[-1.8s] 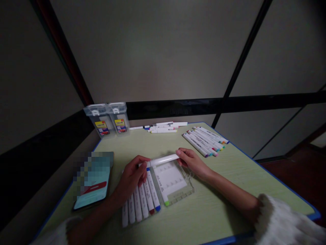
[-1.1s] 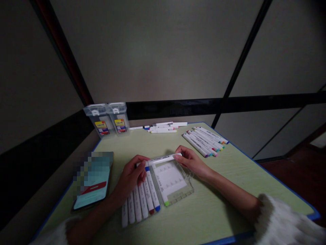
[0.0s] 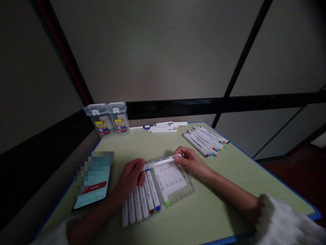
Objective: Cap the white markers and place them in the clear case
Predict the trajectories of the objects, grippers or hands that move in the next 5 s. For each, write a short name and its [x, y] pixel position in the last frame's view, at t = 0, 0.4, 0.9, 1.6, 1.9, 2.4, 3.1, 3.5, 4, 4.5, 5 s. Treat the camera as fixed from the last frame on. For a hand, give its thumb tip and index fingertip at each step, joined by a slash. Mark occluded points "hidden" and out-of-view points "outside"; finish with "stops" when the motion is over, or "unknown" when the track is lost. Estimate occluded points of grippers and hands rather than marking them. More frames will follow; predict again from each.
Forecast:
left hand: [147, 161]/[144, 173] [145, 160]/[146, 176] [146, 160]/[146, 170] [149, 163]/[145, 175] [149, 163]/[145, 175] [149, 162]/[146, 176] [148, 162]/[145, 176] [149, 162]/[145, 176] [148, 162]/[145, 176] [150, 164]/[150, 167] [150, 166]/[149, 165]
right hand: [173, 156]/[176, 158] [173, 156]/[173, 156] [174, 155]/[175, 158] [175, 153]/[180, 161] [175, 153]/[180, 161] [174, 153]/[179, 161] [174, 153]/[179, 161] [174, 154]/[179, 161] [174, 154]/[179, 161] [176, 150]/[182, 162] [178, 148]/[183, 160]

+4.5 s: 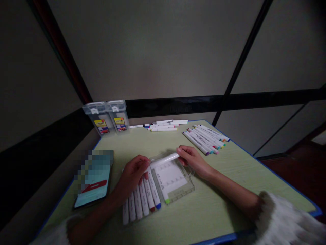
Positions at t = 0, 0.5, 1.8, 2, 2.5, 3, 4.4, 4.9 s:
white marker with black ends: [162, 161] [161, 159] [159, 154] [159, 154] [162, 157] stops
left hand: [150, 162]/[150, 165] [150, 164]/[149, 164] [146, 160]/[145, 161] [144, 160]/[143, 160] [146, 160]/[143, 170] [144, 159]/[142, 165] [144, 157]/[140, 169] [146, 160]/[141, 167]
right hand: [176, 149]/[182, 160] [178, 146]/[183, 158] [175, 150]/[174, 151] [175, 148]/[175, 152] [177, 145]/[178, 154] [178, 147]/[177, 151] [177, 148]/[179, 153] [178, 147]/[182, 154]

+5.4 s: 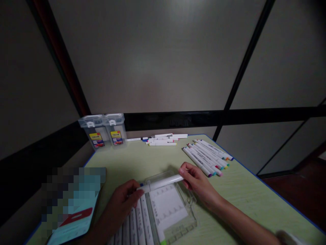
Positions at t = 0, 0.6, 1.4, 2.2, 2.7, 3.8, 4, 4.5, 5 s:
left hand: [143, 190]/[139, 199] [145, 198]/[141, 196] [146, 191]/[145, 192] [145, 188]/[146, 193] [144, 186]/[140, 201] [145, 198]/[147, 192] [146, 198]/[148, 193] [145, 199]/[145, 196] [145, 194]/[148, 189]
right hand: [178, 168]/[184, 178] [179, 167]/[181, 182] [175, 174]/[177, 174] [174, 180]/[173, 175] [174, 177]/[174, 181] [174, 173]/[175, 180] stops

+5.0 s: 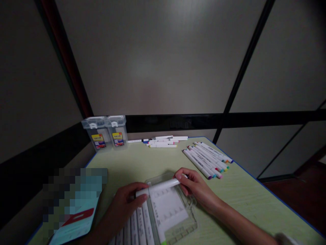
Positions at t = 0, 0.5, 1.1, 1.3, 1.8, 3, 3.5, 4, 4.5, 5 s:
left hand: [146, 195]/[149, 190] [145, 189]/[148, 189] [141, 185]/[144, 188] [139, 185]/[143, 189] [146, 190]/[150, 189] stops
right hand: [175, 173]/[177, 182] [174, 177]/[174, 179] [174, 181]/[174, 180] [174, 180]/[173, 181] [175, 175]/[175, 181] [174, 175]/[177, 184] [173, 181]/[175, 181] [173, 187]/[175, 181] [172, 187]/[173, 183] [173, 176]/[175, 185]

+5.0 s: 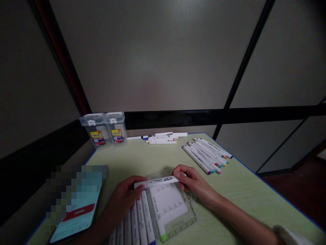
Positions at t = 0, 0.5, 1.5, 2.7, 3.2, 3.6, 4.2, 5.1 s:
white marker with black ends: [158, 182] [160, 181] [161, 180] [159, 181] [161, 186] [162, 186] [162, 185] [158, 189]
left hand: [145, 185]/[147, 183] [144, 181]/[147, 183] [144, 186]/[147, 182] [145, 189]/[149, 182] [146, 191]/[151, 185] [147, 193]/[152, 187] [147, 192]/[152, 186] [142, 182]/[141, 173]
right hand: [173, 172]/[175, 181] [173, 177]/[174, 178] [173, 174]/[175, 178] [172, 182]/[172, 177] [171, 187]/[169, 187] [171, 187]/[171, 190] [172, 185]/[171, 188] [172, 205]/[158, 193]

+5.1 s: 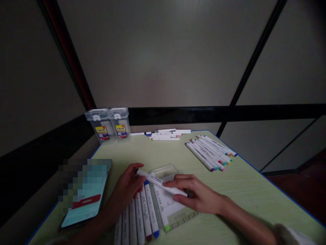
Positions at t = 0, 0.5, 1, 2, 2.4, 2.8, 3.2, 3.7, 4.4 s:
white marker with black ends: [161, 183] [164, 183] [167, 181] [162, 194] [163, 196] [163, 193] [163, 194] [164, 194] [166, 195]
left hand: [145, 176]/[144, 167] [146, 178]/[145, 167] [148, 180]/[149, 169] [150, 192]/[156, 173] [150, 192]/[157, 174] [151, 194]/[159, 175] [152, 194]/[159, 175] [151, 194]/[158, 174] [148, 186]/[154, 174]
right hand: [174, 198]/[161, 187] [177, 197]/[162, 186] [177, 195]/[162, 184] [170, 213]/[157, 197] [171, 213]/[162, 206] [171, 212]/[168, 207] [166, 225]/[163, 201] [167, 208]/[163, 202] [171, 198]/[162, 199]

